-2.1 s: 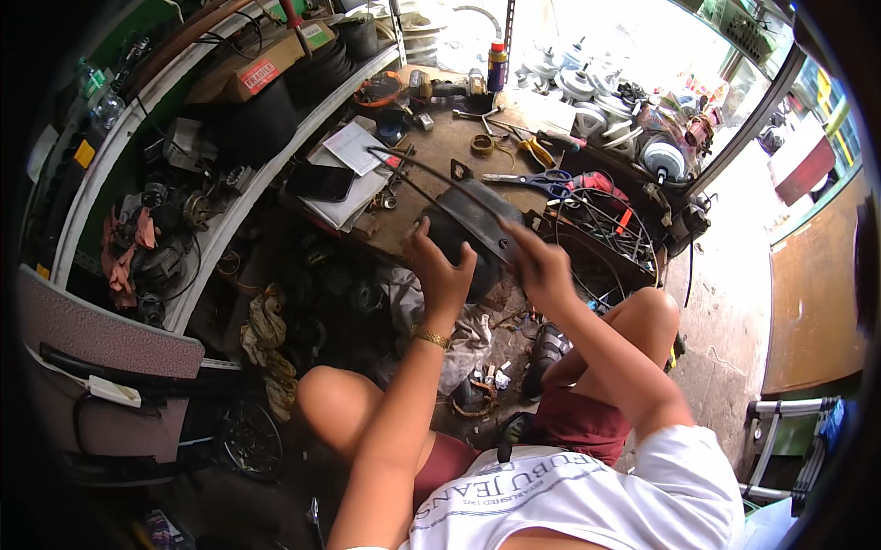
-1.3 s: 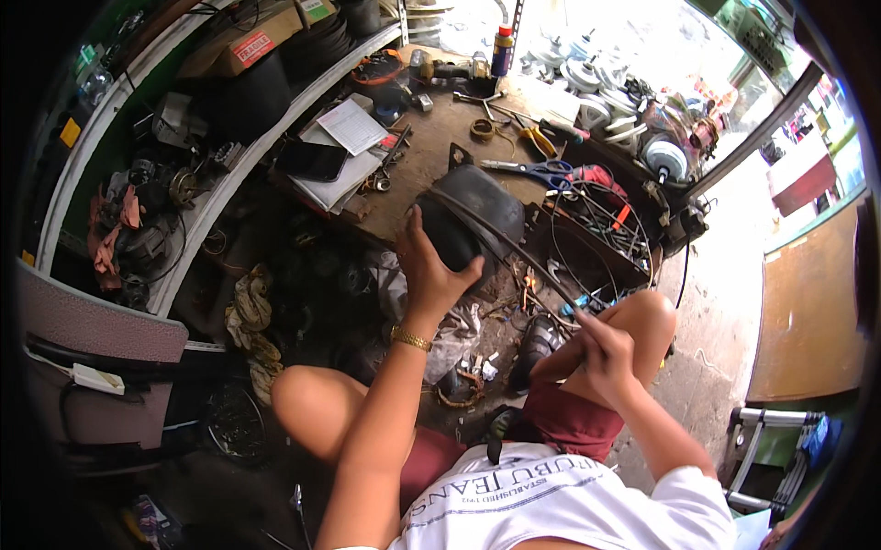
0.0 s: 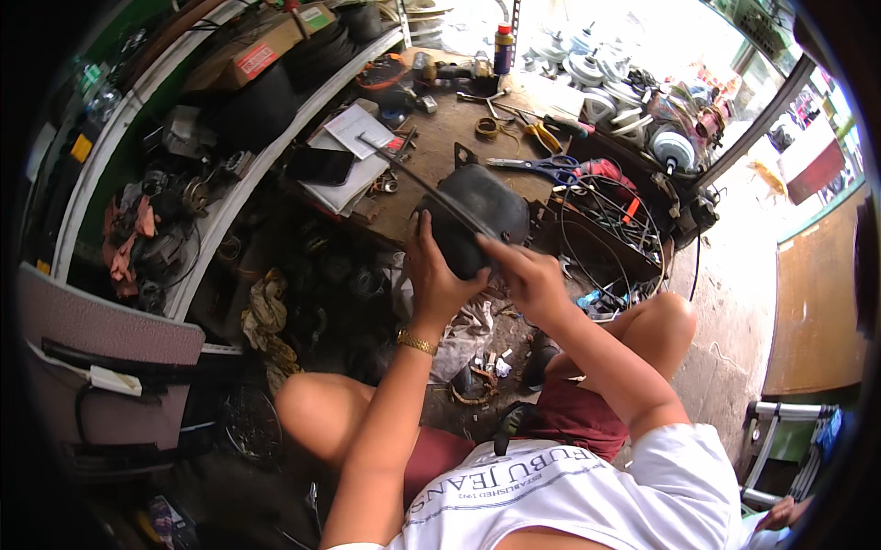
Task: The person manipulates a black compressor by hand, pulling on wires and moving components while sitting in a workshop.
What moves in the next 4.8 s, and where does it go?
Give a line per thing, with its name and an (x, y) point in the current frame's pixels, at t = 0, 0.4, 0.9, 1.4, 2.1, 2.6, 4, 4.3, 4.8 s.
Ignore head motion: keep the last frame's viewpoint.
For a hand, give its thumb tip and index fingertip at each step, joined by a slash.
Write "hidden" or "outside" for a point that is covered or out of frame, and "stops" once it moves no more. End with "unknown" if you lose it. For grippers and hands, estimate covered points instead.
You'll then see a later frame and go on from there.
black compressor: (472, 220) (468, 224) (464, 228) (464, 227) (463, 236) (465, 229) (473, 226) (450, 233) (452, 233)
hacksaw: (438, 198) (521, 138) (485, 144) (487, 147) (490, 145) (487, 136) (603, 129) (602, 130) (527, 171)
left hand: (484, 270)/(425, 213) (488, 274)/(424, 221) (499, 282)/(431, 229) (502, 287)/(436, 234) (515, 291)/(444, 250) (534, 299)/(497, 254) (467, 180)/(452, 144) (492, 177)/(472, 166) (491, 168)/(466, 166)
right hand: (514, 282)/(488, 246) (585, 192)/(584, 160) (554, 198)/(558, 168) (557, 206)/(568, 171) (552, 204)/(550, 194) (536, 188)/(535, 179) (640, 160)/(622, 149) (634, 154)/(618, 145) (540, 225)/(535, 200)

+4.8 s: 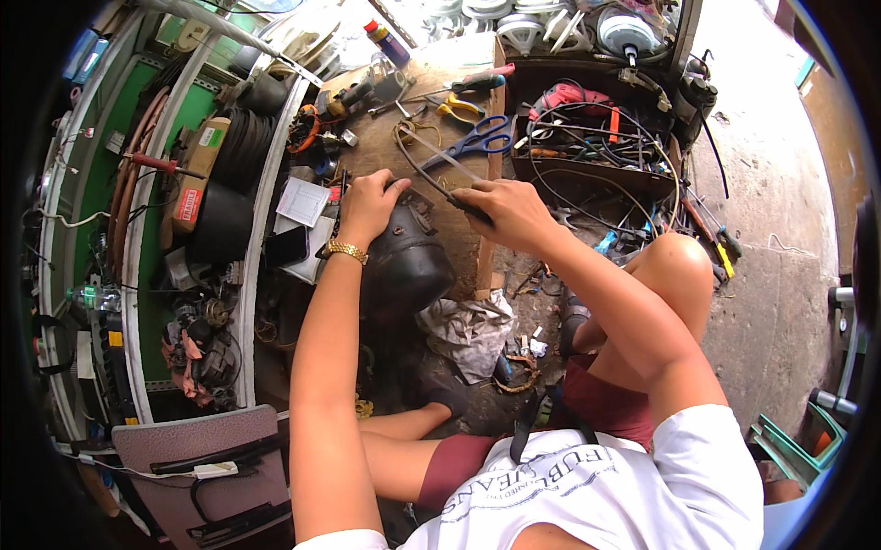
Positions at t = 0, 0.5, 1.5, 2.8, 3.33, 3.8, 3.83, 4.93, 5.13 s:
black compressor: (402, 261) (396, 263) (399, 278) (448, 365) (469, 352) (470, 351) (471, 350) (477, 335) (469, 350)
left hand: (407, 181)/(388, 191) (377, 179)/(363, 196) (343, 207)/(347, 232) (402, 372)/(402, 369) (423, 358)/(429, 359) (432, 354)/(434, 356) (430, 355)/(432, 356) (439, 345)/(434, 346) (435, 355)/(428, 355)
right hand: (475, 219)/(457, 195) (480, 210)/(462, 189) (426, 286)/(446, 257) (480, 332)/(460, 355) (495, 324)/(496, 340) (466, 312)/(463, 306) (469, 294)/(462, 286) (542, 287)/(544, 288) (545, 339)/(547, 332)

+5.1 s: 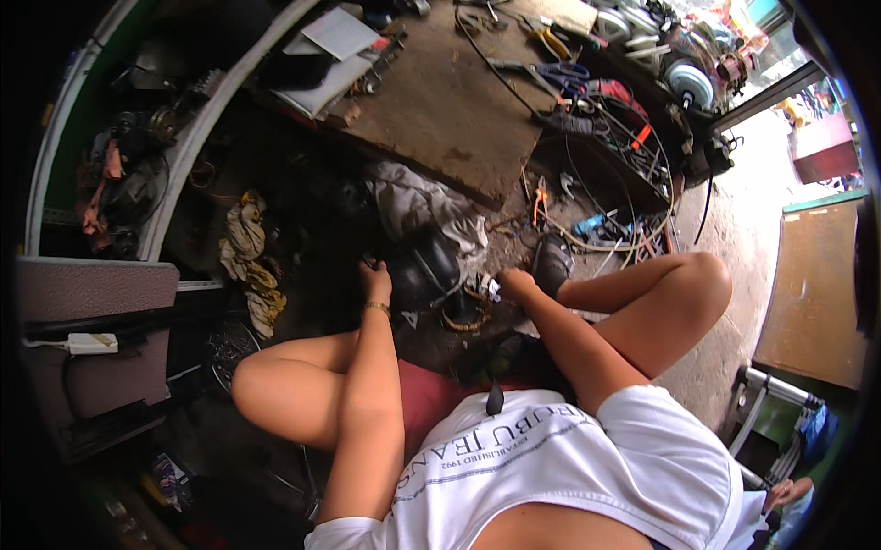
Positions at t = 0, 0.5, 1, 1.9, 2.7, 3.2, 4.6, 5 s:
small white scrap: (494, 289) (499, 237) (505, 137) (454, 143) (451, 137) (451, 155) (502, 217) (500, 266)
left hand: (382, 262)/(373, 260) (386, 264)/(375, 261) (392, 256)/(381, 255) (393, 258)/(382, 256) (393, 260)/(382, 256) (392, 260)/(381, 257) (397, 268)/(381, 261) (402, 274)/(387, 267)
right hand: (499, 288)/(501, 283) (500, 281)/(498, 279) (505, 153)/(504, 143) (471, 157)/(464, 152) (461, 135)/(447, 134) (459, 152)/(446, 154) (524, 221)/(505, 220) (589, 145)/(580, 110)

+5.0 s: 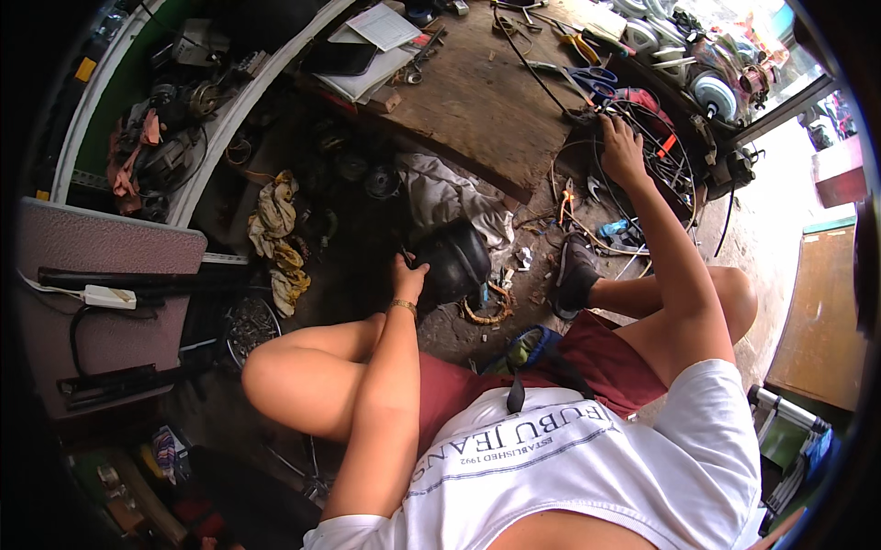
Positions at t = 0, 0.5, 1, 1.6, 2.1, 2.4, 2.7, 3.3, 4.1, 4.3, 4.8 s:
black compressor: (452, 263) (450, 262) (450, 260) (461, 262) (455, 265) (448, 272) (456, 269) (458, 273) (465, 280) stops
hacksaw: (544, 74) (590, 74) (483, 239) (472, 252) (450, 241) (443, 246) (460, 244) (458, 241) (458, 249) (439, 244) (436, 243)
left hand: (427, 265)/(412, 257) (425, 265)/(411, 258) (431, 267)/(413, 260) (436, 265)/(424, 262) (430, 276)/(420, 270) (426, 277)/(414, 263) (417, 271)/(416, 271) (409, 262)/(405, 258) (436, 297)/(407, 277) (437, 294)/(407, 274) (424, 281)/(408, 273)
right hand: (611, 146)/(603, 112) (614, 141)/(614, 121) (518, 268)/(524, 261) (504, 268)/(503, 240) (492, 257)/(479, 232) (483, 266)/(468, 238) (507, 276)/(490, 246) (503, 272)/(486, 240) (509, 277)/(481, 242) (490, 265)/(468, 235) (480, 259)/(460, 230)

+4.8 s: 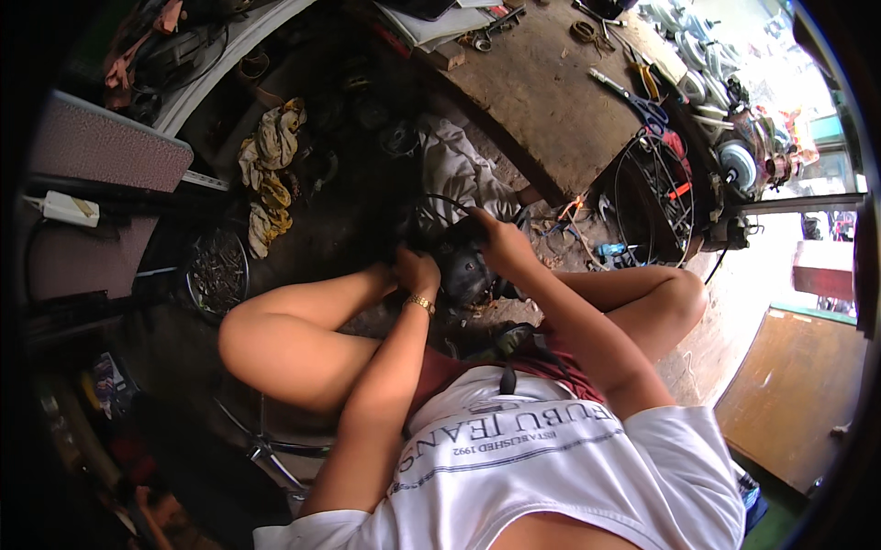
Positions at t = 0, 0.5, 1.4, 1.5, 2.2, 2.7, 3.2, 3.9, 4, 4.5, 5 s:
hacksaw: (450, 220) (448, 217) (443, 218) (457, 210) (492, 240) (496, 253) (498, 247) (463, 214) (453, 210) (456, 218) (452, 213)
left hand: (416, 253)/(401, 241) (419, 258)/(399, 244) (420, 260)/(401, 246) (419, 260)/(401, 246) (420, 254)/(403, 244) (420, 261)/(400, 246) (417, 254)/(401, 241) (419, 256)/(401, 240) (417, 255)/(400, 239) (413, 253)/(403, 247) (419, 254)/(415, 257)
right hand: (491, 248)/(478, 213) (486, 246)/(474, 212) (492, 258)/(477, 223) (492, 252)/(479, 217) (536, 286)/(522, 245) (538, 294)/(522, 260) (537, 288)/(524, 253) (505, 264)/(494, 229) (496, 255)/(485, 222) (504, 260)/(494, 224) (495, 256)/(482, 223)

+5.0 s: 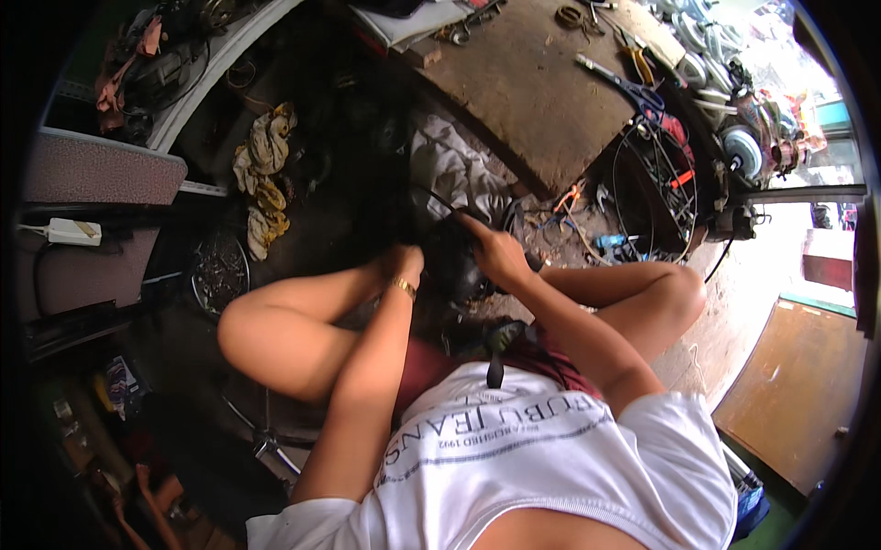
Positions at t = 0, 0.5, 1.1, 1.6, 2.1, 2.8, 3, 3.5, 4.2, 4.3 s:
hacksaw: (440, 209) (446, 209) (497, 241) (510, 247) (502, 244) (446, 203) (507, 245) (497, 244) (462, 219) (465, 224)
right hand: (486, 252)/(472, 219) (486, 250)/(473, 217) (529, 289)/(517, 254) (546, 295)/(530, 260) (534, 290)/(519, 253) (478, 234)/(465, 204) (538, 289)/(521, 251) (537, 287)/(519, 249) (511, 262)/(494, 228) (515, 268)/(497, 233)

